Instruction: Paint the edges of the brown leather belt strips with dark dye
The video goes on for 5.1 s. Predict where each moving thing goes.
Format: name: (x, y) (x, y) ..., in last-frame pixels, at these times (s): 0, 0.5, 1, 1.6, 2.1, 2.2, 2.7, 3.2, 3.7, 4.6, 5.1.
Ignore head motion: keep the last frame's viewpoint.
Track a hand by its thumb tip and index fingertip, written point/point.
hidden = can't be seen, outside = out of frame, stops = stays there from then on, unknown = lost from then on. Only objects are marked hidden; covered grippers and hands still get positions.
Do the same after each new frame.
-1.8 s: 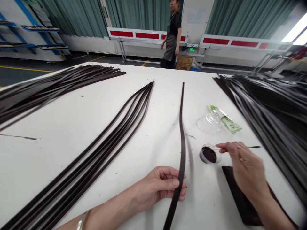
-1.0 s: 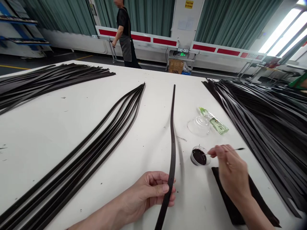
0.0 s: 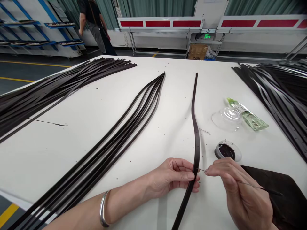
single brown leather belt strip: (197, 139) (197, 140) (197, 139) (203, 142) (199, 134) (198, 135) (198, 135) (197, 140) stops
thin metal dye applicator: (238, 181) (238, 183) (233, 176) (239, 150) (244, 143) (244, 143) (251, 145) (252, 170) (242, 181) (237, 186) (230, 177)
left hand: (197, 177)/(196, 172) (197, 175)/(196, 172) (196, 175)/(196, 171) (198, 183)/(200, 178) (197, 176)/(193, 170) (197, 175)/(193, 170) (196, 175)/(192, 169) (197, 176)/(194, 171) stops
right hand: (223, 176)/(211, 175) (222, 177)/(211, 175) (218, 164)/(216, 161) (226, 142)/(222, 136) (236, 143)/(232, 151) (236, 144)/(231, 151) (243, 145)/(236, 152) (242, 167)/(226, 172) (225, 176)/(213, 177) (221, 179)/(209, 177) (211, 166)/(215, 163)

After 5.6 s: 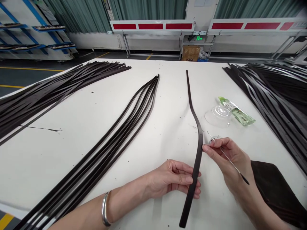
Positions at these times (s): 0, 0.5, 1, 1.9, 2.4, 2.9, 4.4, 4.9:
single brown leather belt strip: (201, 139) (194, 133) (193, 133) (191, 136) (192, 136) (192, 136) (154, 190) outside
thin metal dye applicator: (227, 157) (238, 137) (230, 138) (233, 170) (229, 172) (228, 174) hidden hidden
left hand: (196, 181)/(200, 176) (194, 175)/(194, 172) (195, 174)/(195, 171) stops
right hand: (206, 148)/(215, 147) (231, 138)/(226, 146) (224, 139)/(222, 147) (222, 169)/(211, 172) (213, 170)/(204, 171) (213, 171)/(203, 172) (171, 108)/(172, 108) unknown

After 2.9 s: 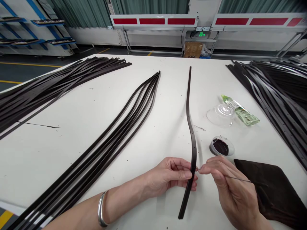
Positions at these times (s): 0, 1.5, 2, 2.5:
single brown leather belt strip: (193, 135) (151, 193) outside hidden
right hand: (215, 173)/(204, 175) (171, 106)/(173, 106) unknown

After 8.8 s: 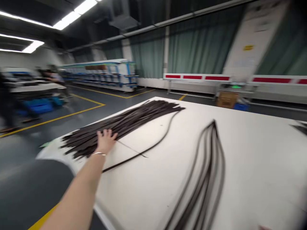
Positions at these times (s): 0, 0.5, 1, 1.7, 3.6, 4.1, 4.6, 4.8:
large bundle of brown leather strips: (122, 123) (122, 123) (122, 123) (122, 123) (122, 123) (122, 123) (122, 120) (134, 123)
left hand: (116, 138)/(113, 133) (220, 198)/(220, 180) outside outside unknown
right hand: (227, 204)/(227, 195) outside unknown

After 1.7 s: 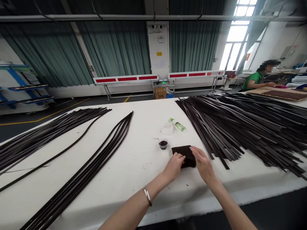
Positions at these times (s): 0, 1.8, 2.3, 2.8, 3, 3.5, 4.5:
large bundle of brown leather strips: (43, 134) (43, 134) (43, 134) (15, 160) (50, 155) (65, 153) (31, 170)
right hand: (196, 155)/(193, 152) (59, 180)/(68, 172) (58, 189)/(71, 182) (57, 147)/(65, 144) (70, 137)/(77, 133) (73, 130)/(78, 127) (39, 144)/(51, 140)

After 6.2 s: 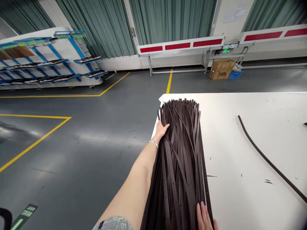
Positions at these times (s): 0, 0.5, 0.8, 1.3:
large bundle of brown leather strips: (180, 169) (181, 172) (179, 183) (177, 178)
left hand: (170, 123)/(167, 119) (174, 120)/(169, 114) (164, 137)/(160, 130) (163, 143)/(158, 136)

